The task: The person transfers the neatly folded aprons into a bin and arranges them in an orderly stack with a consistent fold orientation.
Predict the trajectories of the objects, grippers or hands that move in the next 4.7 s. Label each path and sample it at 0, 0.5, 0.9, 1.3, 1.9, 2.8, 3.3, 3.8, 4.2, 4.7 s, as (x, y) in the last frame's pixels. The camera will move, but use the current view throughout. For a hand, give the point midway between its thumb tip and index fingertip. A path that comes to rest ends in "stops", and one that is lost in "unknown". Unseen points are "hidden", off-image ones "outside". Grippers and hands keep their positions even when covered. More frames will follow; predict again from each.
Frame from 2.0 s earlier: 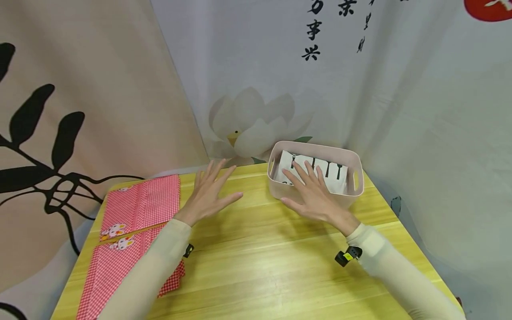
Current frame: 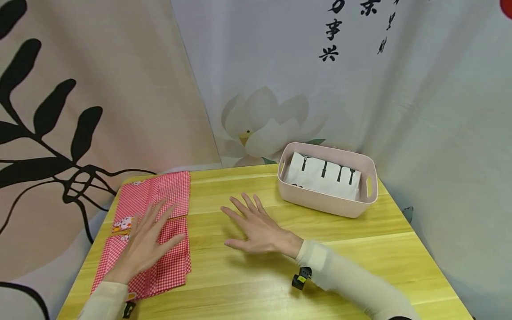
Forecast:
folded pink gingham apron with bunny print: (149, 260) (149, 260) (149, 260) (149, 260) (149, 260) (149, 260) (138, 262) (140, 260) (147, 258) (165, 248)
left hand: (175, 218) (151, 229) (136, 234) (126, 236) (122, 242) (124, 247) (127, 247) (128, 246) (130, 245) (142, 234)
right hand: (218, 224) (196, 237) (183, 241) (170, 244) (162, 245) (163, 247) (162, 247) (162, 244) (173, 236) (194, 224)

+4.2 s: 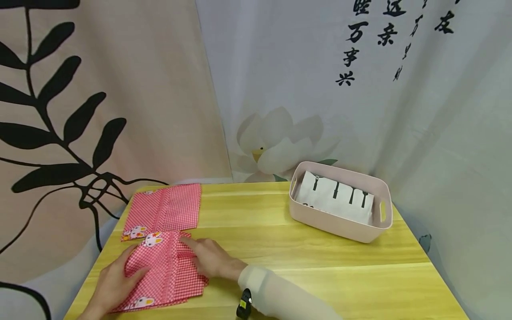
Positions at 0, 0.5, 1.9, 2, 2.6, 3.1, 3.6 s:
folded pink gingham apron with bunny print: (162, 268) (182, 260) (227, 239) (228, 237) (238, 228) (246, 218) (268, 202)
left hand: (138, 254) (151, 243) (200, 227) (201, 225) (209, 215) (219, 203) (241, 185)
right hand: (182, 248) (203, 236) (249, 223) (251, 222) (263, 212) (274, 204) (297, 193)

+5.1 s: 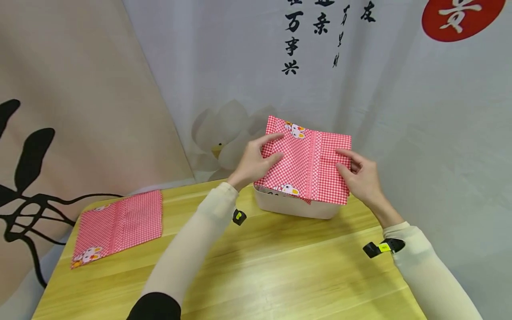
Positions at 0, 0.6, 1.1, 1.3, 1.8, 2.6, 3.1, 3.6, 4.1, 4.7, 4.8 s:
folded pink gingham apron with bunny print: (305, 163) (310, 162) (304, 170) (302, 173) (299, 173) (296, 176) stops
left hand: (279, 144) (285, 144) (280, 155) (277, 160) (274, 161) (272, 168) (274, 169) (275, 170) (274, 171) (257, 176) (252, 178)
right hand: (331, 156) (335, 153) (327, 160) (324, 163) (320, 164) (322, 167) (320, 167) (314, 169) (313, 169) (297, 175) (292, 176)

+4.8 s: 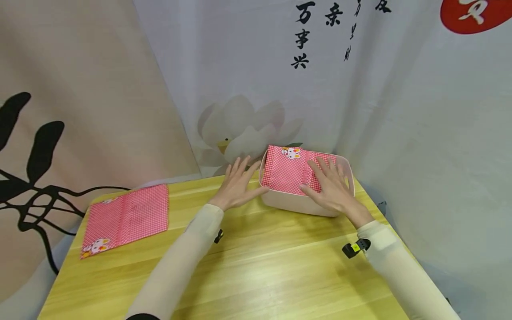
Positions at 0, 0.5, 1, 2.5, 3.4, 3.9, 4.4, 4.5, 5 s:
left hand: (259, 174) (224, 184) (193, 194) (115, 222) (100, 219) (102, 220) (102, 222) (103, 223) (109, 222)
right hand: (299, 173) (267, 178) (238, 186) (171, 214) (149, 212) stops

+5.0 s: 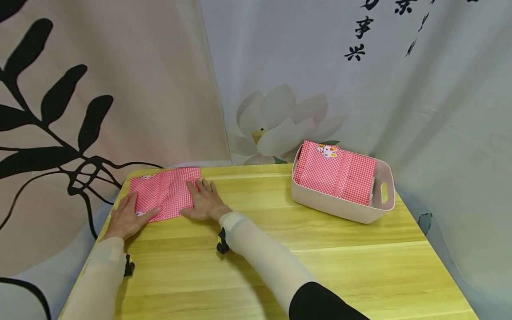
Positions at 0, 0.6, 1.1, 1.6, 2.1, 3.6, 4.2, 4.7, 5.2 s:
folded pink gingham apron with bunny print: (164, 194) (172, 194) (178, 194) (191, 195) (202, 197) (259, 180) (303, 172) (336, 164) (341, 168)
left hand: (143, 200) (152, 198) (158, 198) (167, 197) (180, 198) (230, 181) (271, 169) (302, 159) (307, 158)
right hand: (179, 195) (184, 193) (195, 189) (212, 188) (226, 188) (274, 177) (318, 171) (351, 166) (357, 167)

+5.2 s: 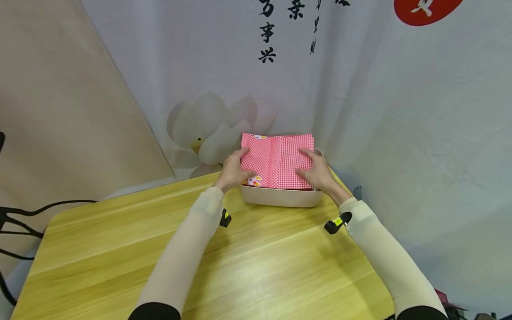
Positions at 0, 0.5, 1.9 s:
left hand: (248, 159) (249, 163) (252, 180)
right hand: (293, 158) (294, 163) (296, 171)

